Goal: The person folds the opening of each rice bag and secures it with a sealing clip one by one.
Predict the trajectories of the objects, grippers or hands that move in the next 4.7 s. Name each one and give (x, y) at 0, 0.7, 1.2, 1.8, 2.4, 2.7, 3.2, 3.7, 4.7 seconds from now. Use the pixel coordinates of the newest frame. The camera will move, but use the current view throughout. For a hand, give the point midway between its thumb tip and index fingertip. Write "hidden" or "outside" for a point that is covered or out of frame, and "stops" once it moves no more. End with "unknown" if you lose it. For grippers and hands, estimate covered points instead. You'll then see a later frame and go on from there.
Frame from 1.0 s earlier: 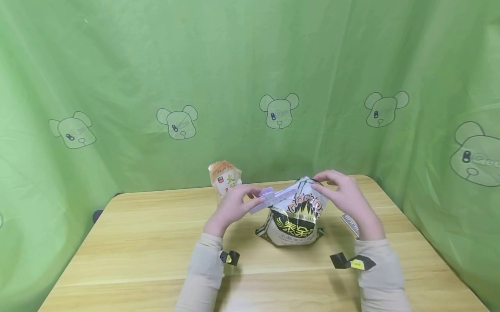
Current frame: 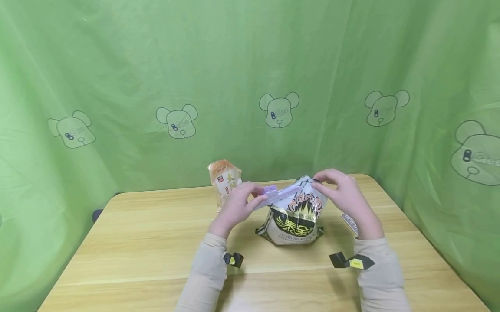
purple sealing clip: (277, 195) (281, 193) (282, 193) (283, 192) (286, 190) (289, 189) (290, 188) stops
left hand: (278, 194) (281, 193) (281, 193) (284, 193) (286, 193) (288, 192) (289, 192) stops

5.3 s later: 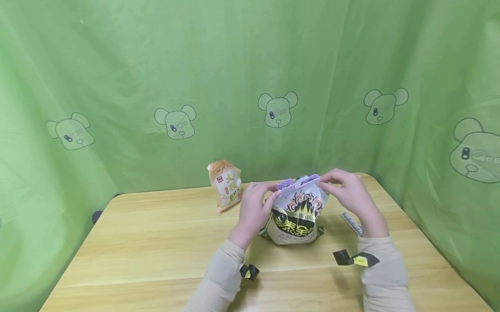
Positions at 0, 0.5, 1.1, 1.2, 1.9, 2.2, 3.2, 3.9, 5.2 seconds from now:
left hand: (291, 188) (291, 186) (283, 183) (279, 182) (250, 175) (233, 170) (223, 176) (229, 181) (224, 187)
right hand: (330, 182) (330, 182) (334, 178) (335, 176) (335, 166) (327, 166) (282, 191) (249, 210) (248, 203)

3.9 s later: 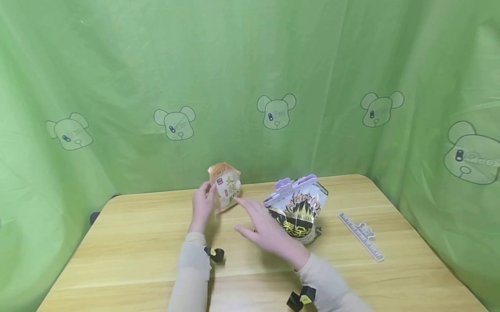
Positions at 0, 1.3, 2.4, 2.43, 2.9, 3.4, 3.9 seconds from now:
small orange and white rice bag: (226, 186) (224, 193) (216, 200) (215, 200) (214, 206) (214, 212) (214, 218)
left hand: (228, 182) (223, 188) (214, 194) (214, 195) (211, 201) (211, 207) (211, 211)
right hand: (248, 210) (247, 204) (243, 203) (242, 203) (240, 209) (241, 216) (243, 223)

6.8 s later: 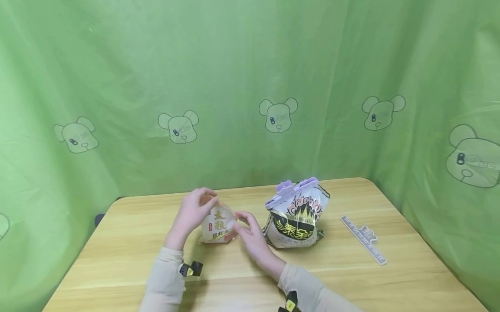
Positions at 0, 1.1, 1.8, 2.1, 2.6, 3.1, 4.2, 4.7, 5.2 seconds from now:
right hand: (248, 216) (232, 206) (234, 207) (234, 209) (237, 211) (239, 213) (243, 217) (241, 213) (240, 206)

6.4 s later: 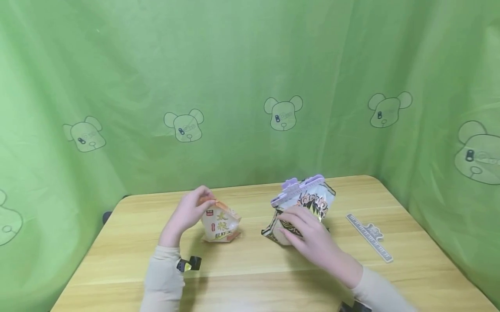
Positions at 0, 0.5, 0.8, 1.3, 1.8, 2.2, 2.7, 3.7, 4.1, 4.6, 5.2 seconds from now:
grey and white sealing clip: (371, 237) (371, 237) (371, 237) (371, 237) (371, 237) (371, 237) (369, 235) (368, 234) (371, 230) (375, 215) (381, 201)
right hand: (290, 222) (319, 222) (341, 217) (361, 208) (373, 206) (374, 216) (378, 225) (376, 225) (377, 225) (381, 211) (389, 199)

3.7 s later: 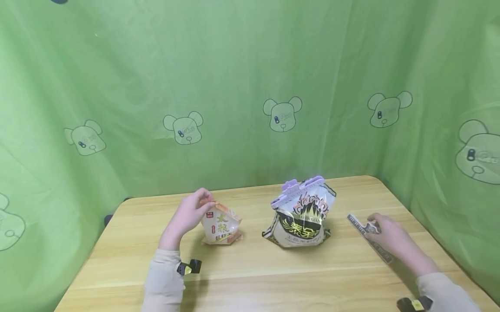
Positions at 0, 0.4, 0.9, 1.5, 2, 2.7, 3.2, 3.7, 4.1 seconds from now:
grey and white sealing clip: (370, 236) (372, 231) (375, 216) (382, 202) (376, 201) (347, 205) (316, 207) (289, 213) (274, 219)
right hand: (377, 226) (378, 226) (383, 212) (390, 199) (385, 200) (359, 203) (329, 206) (303, 212) (286, 216)

